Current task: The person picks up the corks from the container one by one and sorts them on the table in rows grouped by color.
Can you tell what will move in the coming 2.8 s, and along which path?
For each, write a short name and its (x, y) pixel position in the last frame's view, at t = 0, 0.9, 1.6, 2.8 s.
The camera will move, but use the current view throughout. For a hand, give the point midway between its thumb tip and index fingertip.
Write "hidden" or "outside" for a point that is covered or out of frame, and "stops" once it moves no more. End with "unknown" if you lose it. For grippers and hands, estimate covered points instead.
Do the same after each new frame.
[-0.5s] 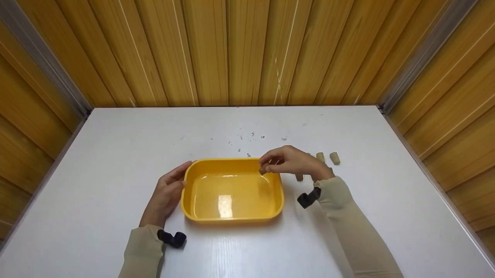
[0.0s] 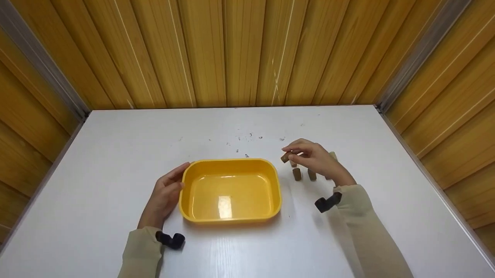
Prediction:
dark brown cork: (285, 158) (326, 161) (340, 169) (341, 173)
right hand: (290, 157) (330, 158) (344, 167) (345, 169)

